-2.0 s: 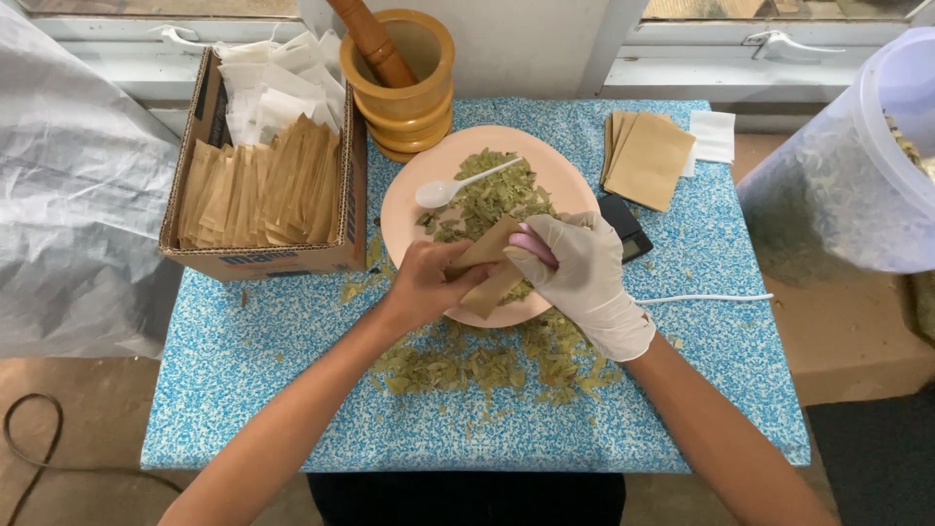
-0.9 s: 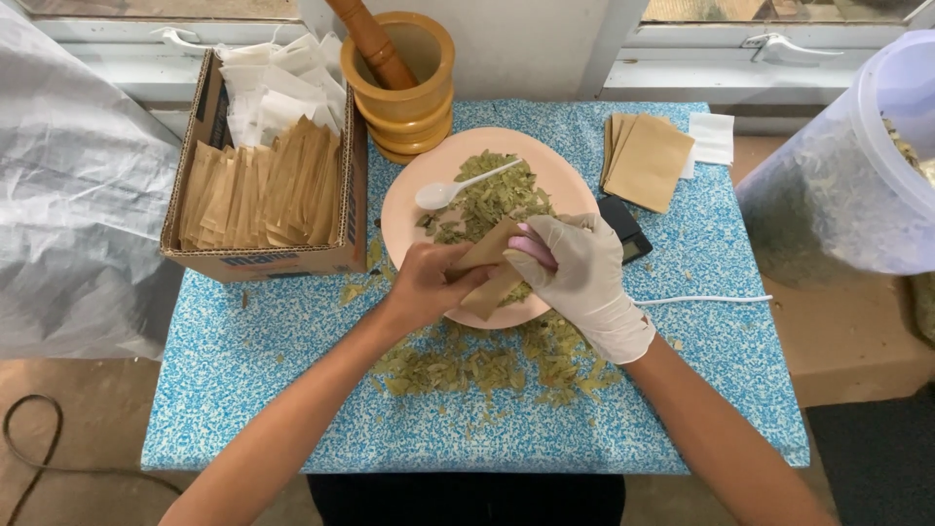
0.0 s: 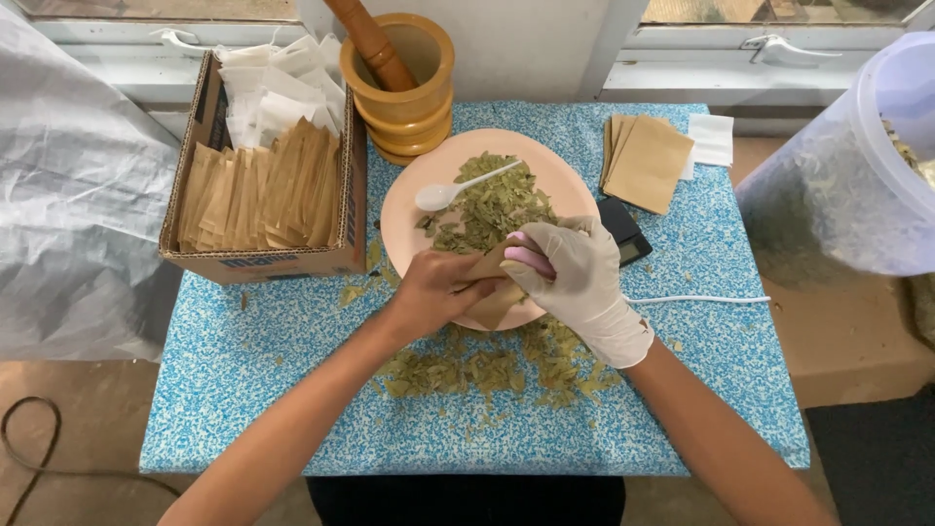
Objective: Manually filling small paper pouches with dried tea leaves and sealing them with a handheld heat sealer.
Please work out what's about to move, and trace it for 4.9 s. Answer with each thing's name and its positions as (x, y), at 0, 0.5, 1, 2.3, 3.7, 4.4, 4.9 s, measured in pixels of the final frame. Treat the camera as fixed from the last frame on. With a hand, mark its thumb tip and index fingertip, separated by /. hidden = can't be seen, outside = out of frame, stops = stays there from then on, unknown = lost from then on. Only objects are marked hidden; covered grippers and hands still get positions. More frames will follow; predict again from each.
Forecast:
left hand: (506, 271)/(480, 288) (505, 276)/(488, 283) (504, 272)/(488, 285) (499, 279)/(498, 268) (501, 276)/(495, 274) (498, 276)/(494, 278) (503, 275)/(480, 287)

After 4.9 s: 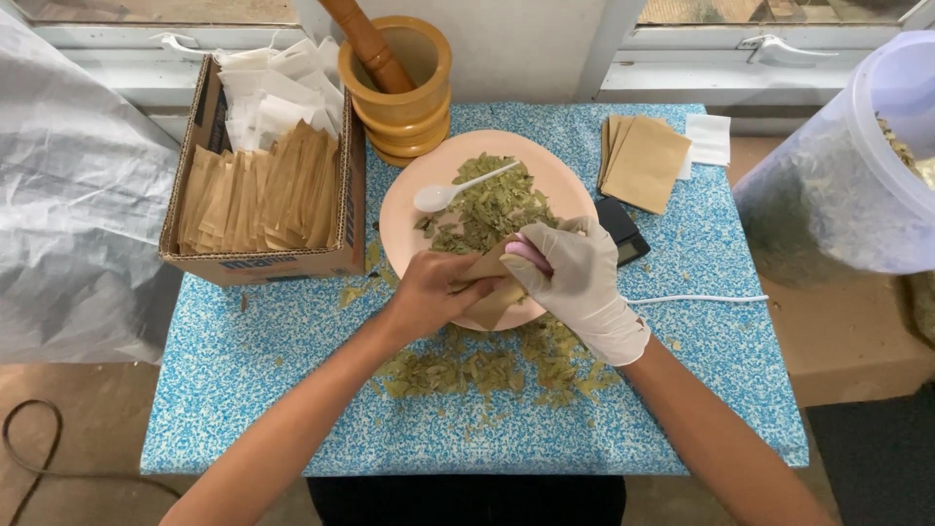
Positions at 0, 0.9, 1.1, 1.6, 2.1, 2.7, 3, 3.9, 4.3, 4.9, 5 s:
left hand: (501, 276)/(478, 287) (502, 276)/(478, 288) (502, 276)/(479, 289) (505, 273)/(490, 283) (501, 273)/(491, 282) (505, 274)/(491, 284) (501, 273)/(491, 283) (505, 274)/(470, 292) (507, 272)/(483, 289) (504, 279)/(493, 279) (504, 279)/(495, 278)

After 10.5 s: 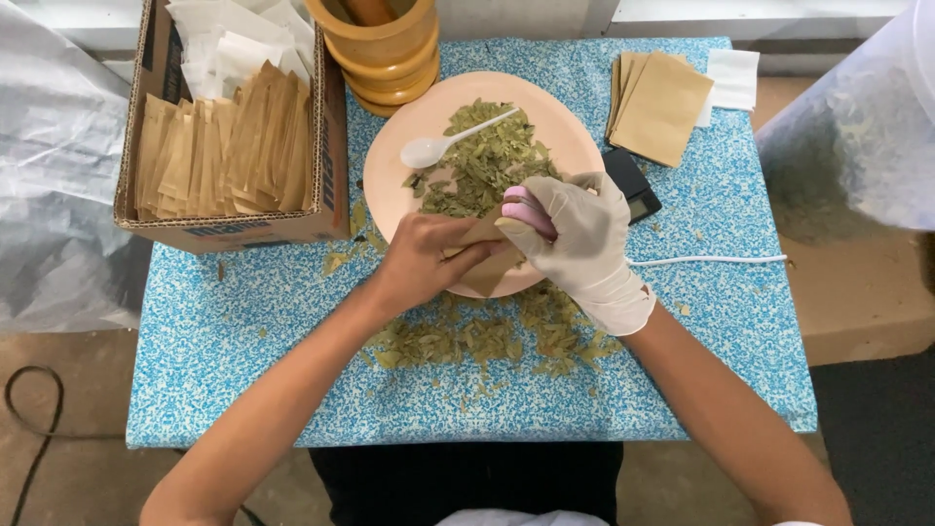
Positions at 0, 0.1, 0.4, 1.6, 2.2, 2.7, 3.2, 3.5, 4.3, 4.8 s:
left hand: (505, 241)/(495, 242) (505, 241)/(493, 244) (505, 239)/(486, 250) (504, 239)/(481, 254) (505, 240)/(471, 257) (502, 245)/(473, 257) (494, 253)/(486, 242) stops
right hand: (499, 215)/(524, 191) (496, 215)/(523, 189) (494, 216)/(521, 186) (494, 219)/(517, 198) (493, 221)/(516, 198) (489, 226)/(512, 194) (488, 238)/(510, 198) (489, 232)/(511, 202) (493, 225)/(514, 214) (491, 226)/(513, 214)

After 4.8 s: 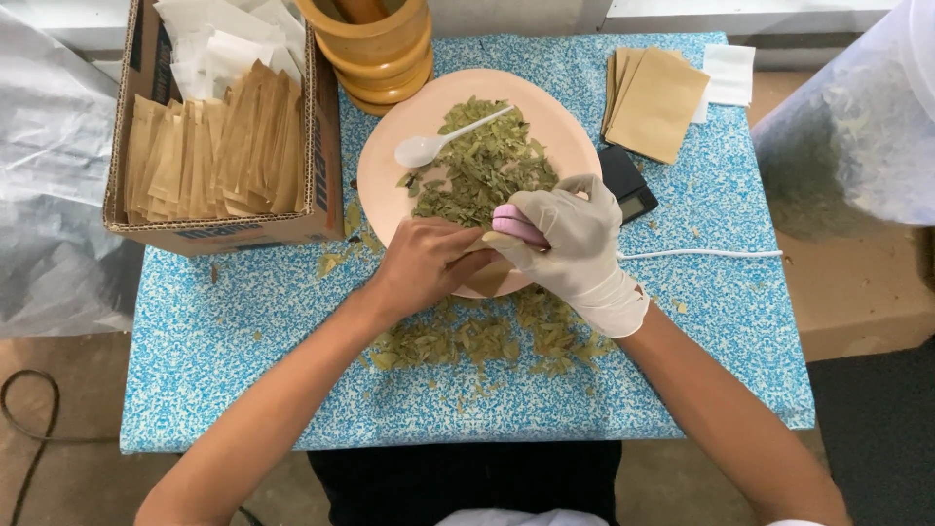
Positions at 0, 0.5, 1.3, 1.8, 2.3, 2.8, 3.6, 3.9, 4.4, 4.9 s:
left hand: (492, 254)/(487, 240) (493, 254)/(487, 243) (494, 250)/(482, 254) (491, 244)/(481, 254) (478, 245)/(484, 247) (472, 247)/(489, 240) (473, 246)/(489, 239) (474, 247)/(489, 240) (473, 248)/(489, 240) (481, 239)/(490, 237)

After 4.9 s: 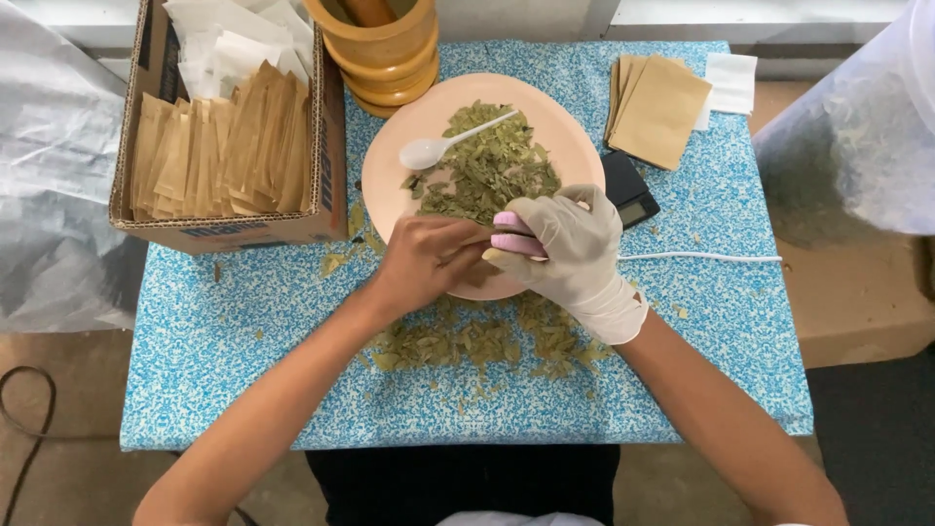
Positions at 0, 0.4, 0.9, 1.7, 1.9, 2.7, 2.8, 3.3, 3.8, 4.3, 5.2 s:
brown paper pouch: (476, 257) (471, 252) (471, 239) (475, 243) (475, 242) (474, 255) (474, 256) (475, 255) (475, 255) (475, 253) (470, 234)
left hand: (484, 242)/(494, 240) (487, 238)/(494, 237) (483, 230)/(489, 232) (489, 232)/(489, 236) (488, 234)/(490, 236) (490, 240)/(492, 241) (486, 245)/(491, 244) (482, 245)/(493, 242) (483, 242)/(492, 239) (485, 244)/(490, 242) (487, 222)/(482, 237)
right hand: (481, 242)/(510, 215) (486, 235)/(511, 208) (486, 232)/(516, 204) (489, 227)/(516, 215) (488, 229)/(517, 214) (485, 231)/(510, 217) (481, 235)/(508, 219) (488, 228)/(509, 224) (491, 224)/(509, 225) (488, 227)/(509, 223) (485, 229)/(513, 208)

